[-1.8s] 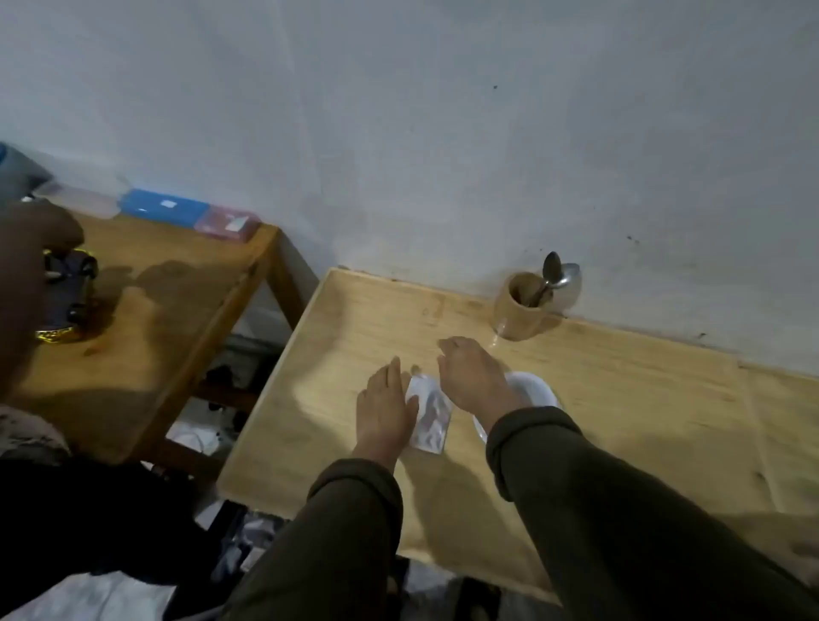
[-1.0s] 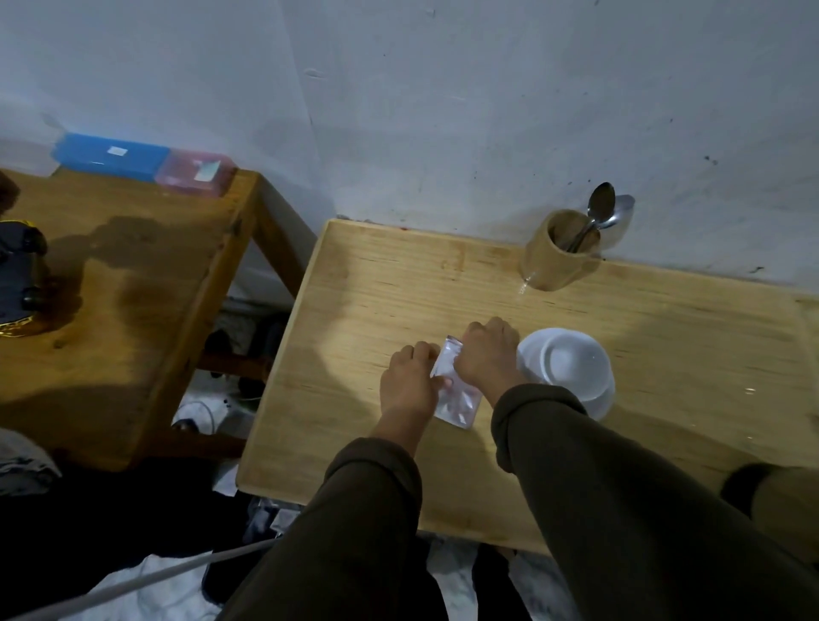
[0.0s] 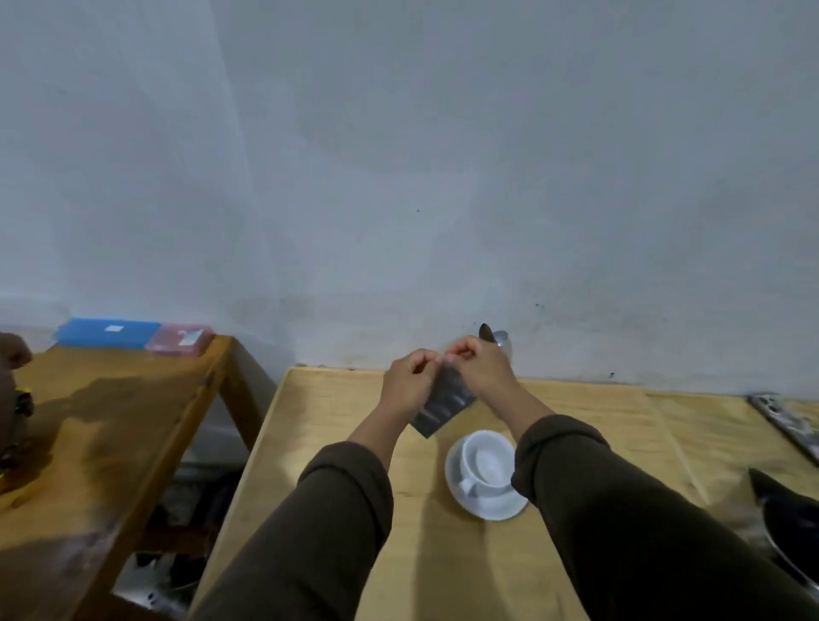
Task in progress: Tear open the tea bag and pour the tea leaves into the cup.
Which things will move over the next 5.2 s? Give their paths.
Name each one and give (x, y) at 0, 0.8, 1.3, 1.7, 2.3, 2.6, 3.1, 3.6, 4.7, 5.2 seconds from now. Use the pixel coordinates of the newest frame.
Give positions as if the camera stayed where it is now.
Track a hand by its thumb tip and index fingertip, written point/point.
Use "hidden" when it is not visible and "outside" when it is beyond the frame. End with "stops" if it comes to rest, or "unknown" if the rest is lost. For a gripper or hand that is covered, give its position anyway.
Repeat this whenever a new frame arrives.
silver foil tea sachet: (443, 398) (473, 391) (475, 403) (478, 447) (498, 448) (497, 442) (502, 431) (499, 435) (500, 449) (493, 445)
left hand: (437, 357)/(446, 365) (455, 358)/(475, 362) (446, 362)/(452, 367) (458, 411)/(459, 429) (481, 419)/(473, 437) (474, 405)/(467, 430) (456, 398)/(475, 438) (471, 399)/(482, 423) (478, 421)/(482, 427) (473, 449)/(457, 436)
right hand: (450, 356)/(446, 357) (490, 365)/(485, 366) (531, 372)/(538, 377) (524, 455)/(509, 431) (515, 453)/(498, 449) (512, 443)/(509, 455) (512, 446)/(521, 454) (509, 454)/(533, 460) (516, 455)/(525, 467) (519, 437)/(511, 380)

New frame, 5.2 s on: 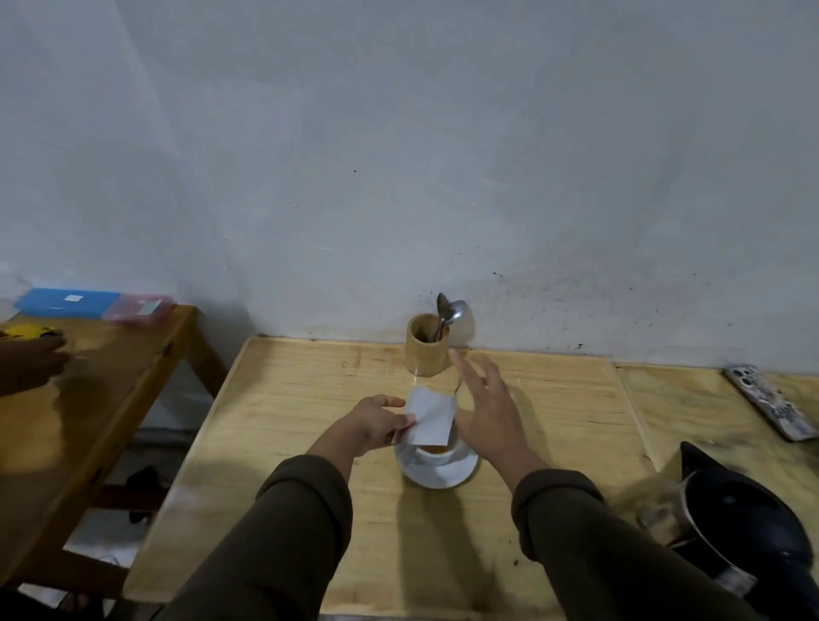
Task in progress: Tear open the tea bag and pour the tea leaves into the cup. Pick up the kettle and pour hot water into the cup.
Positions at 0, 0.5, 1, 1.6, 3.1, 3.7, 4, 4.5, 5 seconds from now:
silver foil tea sachet: (430, 416) (433, 430) (438, 408) (439, 407) (353, 440) (355, 444) stops
steel electric kettle with black handle: (717, 538) (717, 538) (717, 538) (717, 538) (717, 538) (717, 538) (717, 538) (664, 530) (646, 512)
left hand: (413, 419)/(404, 407) (414, 426)/(416, 423) (419, 397)/(427, 402) (425, 387)/(429, 391) (336, 473)/(333, 470) (370, 482)/(363, 459) (436, 501)/(411, 476) (459, 501)/(429, 470) (429, 470)/(426, 479)
right hand: (460, 408)/(452, 351) (437, 439)/(431, 408) (439, 413)/(440, 409) (446, 409)/(447, 404) (361, 456)/(361, 441) (406, 426)/(405, 421) (565, 479)/(559, 468) (758, 610)/(780, 554) (757, 596)/(765, 591)

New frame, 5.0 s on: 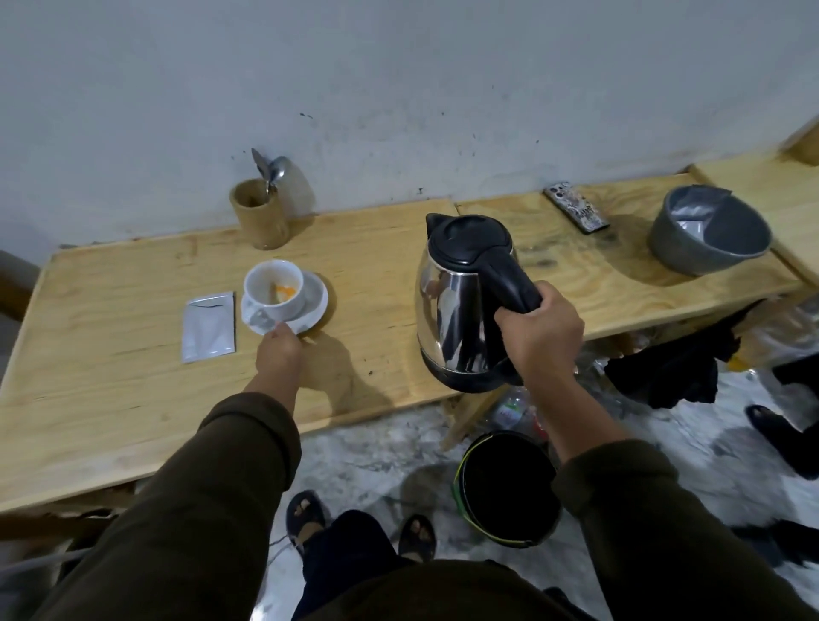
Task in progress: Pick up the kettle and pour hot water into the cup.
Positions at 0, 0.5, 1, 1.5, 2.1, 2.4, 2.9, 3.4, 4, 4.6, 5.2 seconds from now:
steel electric kettle with black handle: (466, 302) (382, 288) (366, 295) (360, 290) (360, 287) (357, 285) (353, 286) (355, 292) (396, 280) (486, 303) (480, 309)
left hand: (274, 320)/(283, 334) (250, 305)/(265, 334) (251, 306)/(263, 338) (247, 307)/(247, 322) (250, 313)/(262, 320) (250, 313)/(261, 318) (249, 312)/(261, 319) (248, 310)/(260, 318) (284, 340)/(266, 330) (306, 351)/(273, 331) (307, 353)/(275, 333)
right hand: (503, 308)/(509, 303) (384, 243)/(387, 235) (319, 216)/(317, 210) (301, 210)/(299, 200) (307, 206)/(305, 196) (306, 204)/(302, 193) (305, 206)/(301, 193) (317, 209)/(314, 202) (427, 238)/(425, 226) (535, 319)/(542, 309) (512, 332)/(538, 311)

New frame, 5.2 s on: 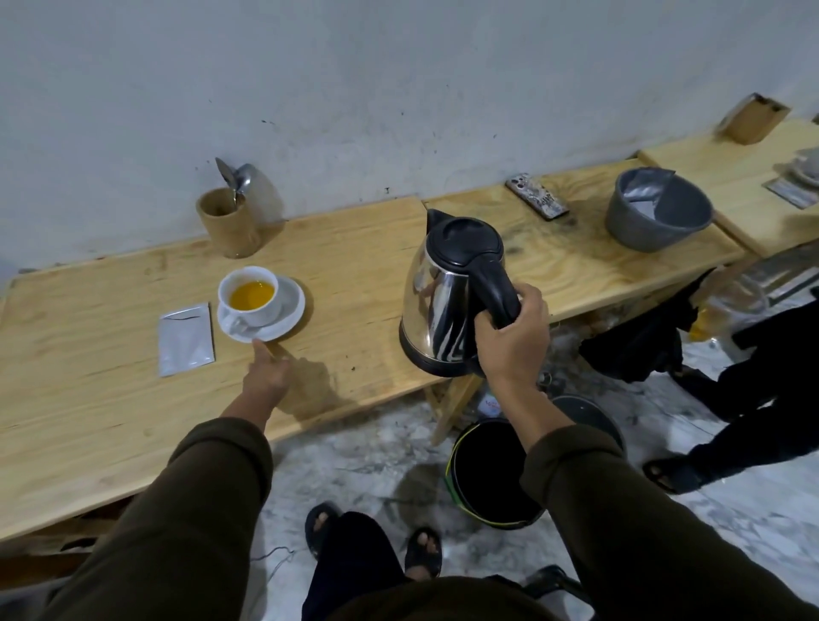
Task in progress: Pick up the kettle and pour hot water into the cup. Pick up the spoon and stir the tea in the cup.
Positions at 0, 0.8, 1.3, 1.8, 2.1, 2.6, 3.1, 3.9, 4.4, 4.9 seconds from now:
steel electric kettle with black handle: (452, 294) (457, 259) stops
shiny metal spoon: (239, 187) (239, 187) (239, 187) (238, 185) (232, 151) (238, 258) (262, 290) (250, 263) stops
left hand: (288, 354)/(254, 338) (232, 323)/(217, 334) (214, 310)/(229, 335) (221, 314)/(224, 329) (224, 313)/(225, 327) (224, 315)/(236, 326) stops
right hand: (483, 311)/(505, 290) (283, 250)/(289, 243) (244, 185)/(254, 198) (239, 176)/(244, 184) (241, 127)/(240, 135) (231, 254)/(247, 261) (276, 282)/(270, 282) (245, 241)/(246, 246) (234, 247)/(239, 255) (234, 249)/(239, 255)

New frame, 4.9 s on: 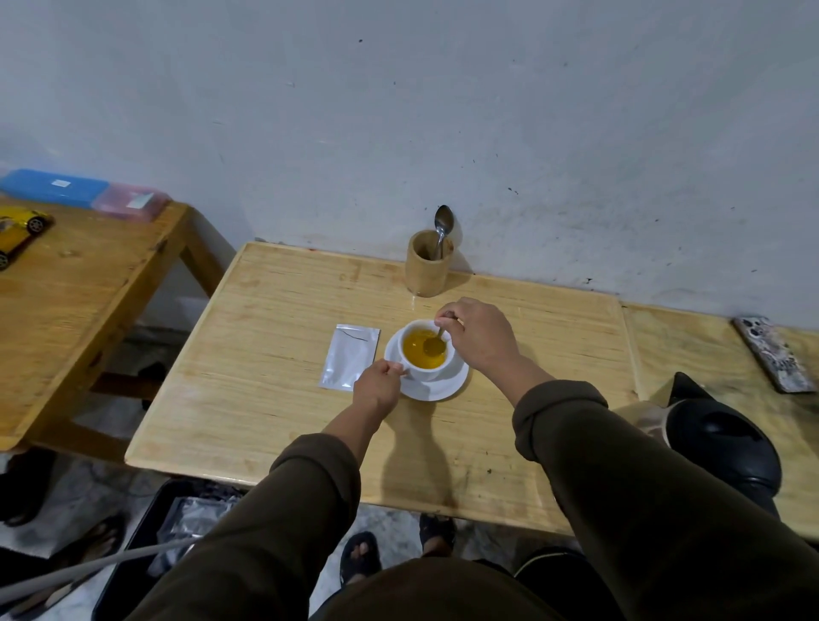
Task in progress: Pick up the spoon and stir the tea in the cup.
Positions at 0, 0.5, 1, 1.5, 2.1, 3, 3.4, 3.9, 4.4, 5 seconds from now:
shiny metal spoon: (440, 333) (440, 336) (438, 339) (438, 333) (433, 330) (437, 335) (427, 341) (420, 345) (455, 373) (473, 389)
left hand: (397, 362)/(399, 369) (398, 363)/(398, 368) (398, 361)/(398, 368) (397, 361)/(397, 369) (397, 362)/(396, 367) (397, 362)/(397, 368) (396, 361)/(395, 368) (397, 361)/(396, 368) (394, 361)/(396, 372) (403, 387)/(398, 375)
right hand: (439, 314)/(438, 318) (438, 315)/(435, 319) (433, 318)/(432, 323) (433, 311)/(431, 317) (432, 312)/(428, 316) (433, 315)/(431, 321) (426, 318)/(426, 326) (420, 328)/(419, 332) (460, 368)/(463, 385) (480, 432)/(479, 426)

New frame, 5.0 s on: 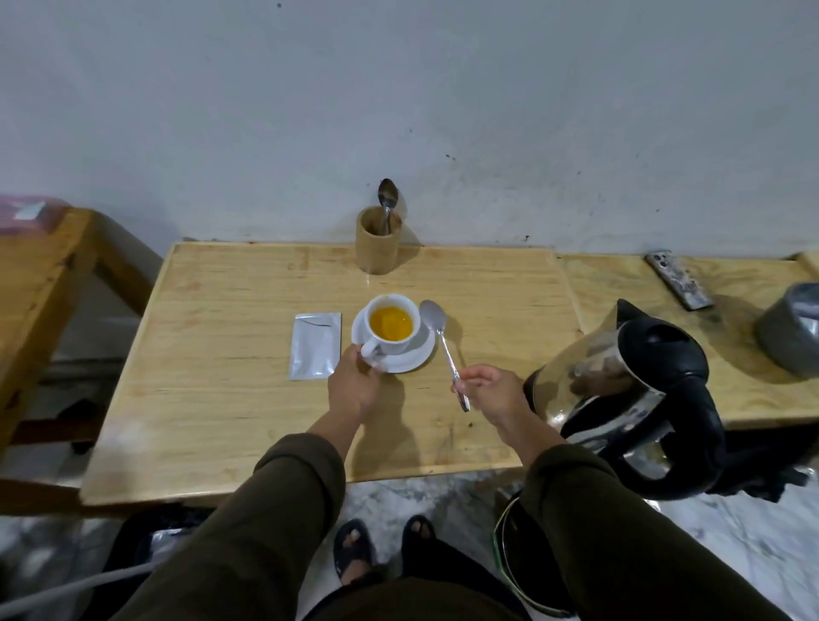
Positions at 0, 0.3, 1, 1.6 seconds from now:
shiny metal spoon: (447, 350) (467, 345) (457, 350) (457, 350)
left hand: (378, 363)/(370, 353) (386, 365)/(374, 352) (378, 363)/(371, 351) (349, 373)/(344, 359)
right hand: (458, 389)/(458, 383) (466, 376)/(472, 372) (452, 374)/(461, 376) (455, 375)/(458, 384)

